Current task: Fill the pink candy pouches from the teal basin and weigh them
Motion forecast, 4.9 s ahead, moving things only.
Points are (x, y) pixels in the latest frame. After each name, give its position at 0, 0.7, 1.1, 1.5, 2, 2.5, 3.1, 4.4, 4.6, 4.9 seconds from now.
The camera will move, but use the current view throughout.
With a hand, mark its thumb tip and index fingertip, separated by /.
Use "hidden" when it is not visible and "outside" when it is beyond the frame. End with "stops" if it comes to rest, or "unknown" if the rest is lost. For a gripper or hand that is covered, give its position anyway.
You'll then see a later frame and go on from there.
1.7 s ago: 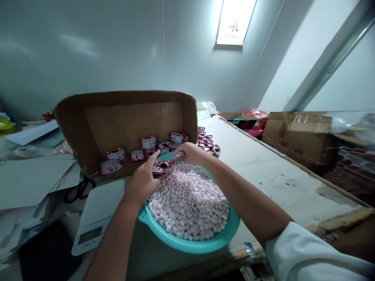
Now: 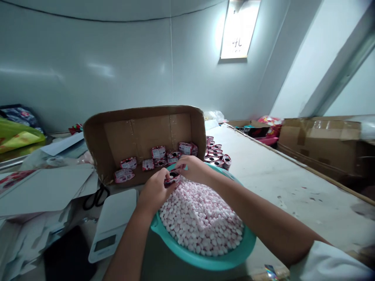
left hand: (177, 181)/(169, 181) (176, 180)/(168, 163) (176, 182)/(174, 174) (175, 182)/(173, 172) (174, 181)/(170, 167) stops
right hand: (177, 170)/(175, 172) (177, 168)/(170, 165) (193, 179)/(182, 173) (196, 192)/(183, 184) (194, 190)/(185, 186) (182, 167)/(181, 164) (174, 173)/(171, 169) unknown

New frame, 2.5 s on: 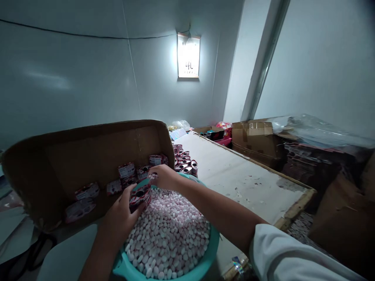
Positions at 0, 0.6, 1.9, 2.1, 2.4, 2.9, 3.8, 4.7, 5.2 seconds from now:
pink candy pouch: (140, 197) (140, 200) (139, 195) (142, 196) (138, 198) (134, 206) (139, 200) (138, 195) (57, 230)
left hand: (143, 199)/(136, 186) (142, 198)/(134, 185) (143, 203)/(135, 184) (145, 203)/(136, 184) (139, 207)/(134, 184) (139, 205)/(136, 198) (147, 201)/(136, 194) (141, 200)/(127, 180) (66, 235)/(45, 230)
right hand: (150, 183)/(148, 180) (139, 192)/(135, 189) unknown

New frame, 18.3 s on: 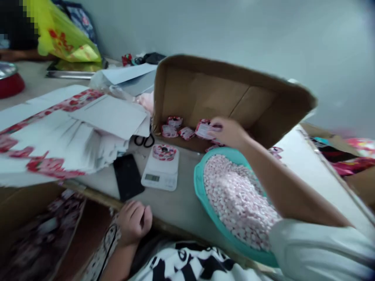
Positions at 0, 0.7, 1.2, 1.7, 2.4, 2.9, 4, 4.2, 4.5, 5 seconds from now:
pink candy pouch: (164, 152) (164, 152) hidden hidden (290, 175) (320, 183) hidden hidden hidden hidden
pink candy pouch: (206, 130) (259, 178) (357, 202) (347, 257) (358, 264) (351, 259) (250, 176) (254, 180) (249, 181) (243, 173)
left hand: (146, 206)/(144, 220) (156, 191)/(155, 195) unknown
right hand: (207, 132)/(206, 125) (260, 186)/(261, 185) (352, 210)/(342, 208) (337, 255)/(355, 259) (338, 257)/(348, 251) (348, 257)/(360, 259) (239, 203)/(243, 183) (243, 198)/(245, 188) (250, 195)/(246, 187) (253, 178)/(250, 173)

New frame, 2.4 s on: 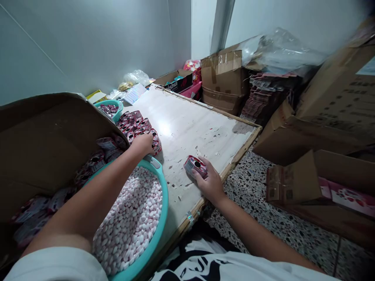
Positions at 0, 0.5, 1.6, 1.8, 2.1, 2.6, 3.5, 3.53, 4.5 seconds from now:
pink candy pouch: (154, 144) (146, 148) hidden hidden hidden hidden hidden hidden hidden
pink candy pouch: (196, 168) (194, 169) (84, 222) (85, 224) (87, 226) (78, 226) (76, 227) (77, 226) (76, 222)
left hand: (154, 154)/(151, 141) (115, 160)/(110, 149) (95, 220)/(89, 212) (93, 224)/(91, 213) (94, 227)/(91, 213) (93, 225)/(88, 215) (91, 221)/(90, 219) (91, 221)/(91, 219) (86, 216)/(86, 210)
right hand: (195, 170)/(198, 159) (193, 168)/(203, 155) (125, 225)/(125, 197) (131, 211)/(129, 198) (127, 206)/(123, 203) (98, 208)/(91, 209) (88, 222)/(72, 236) (90, 221)/(72, 236) (123, 203)/(115, 196)

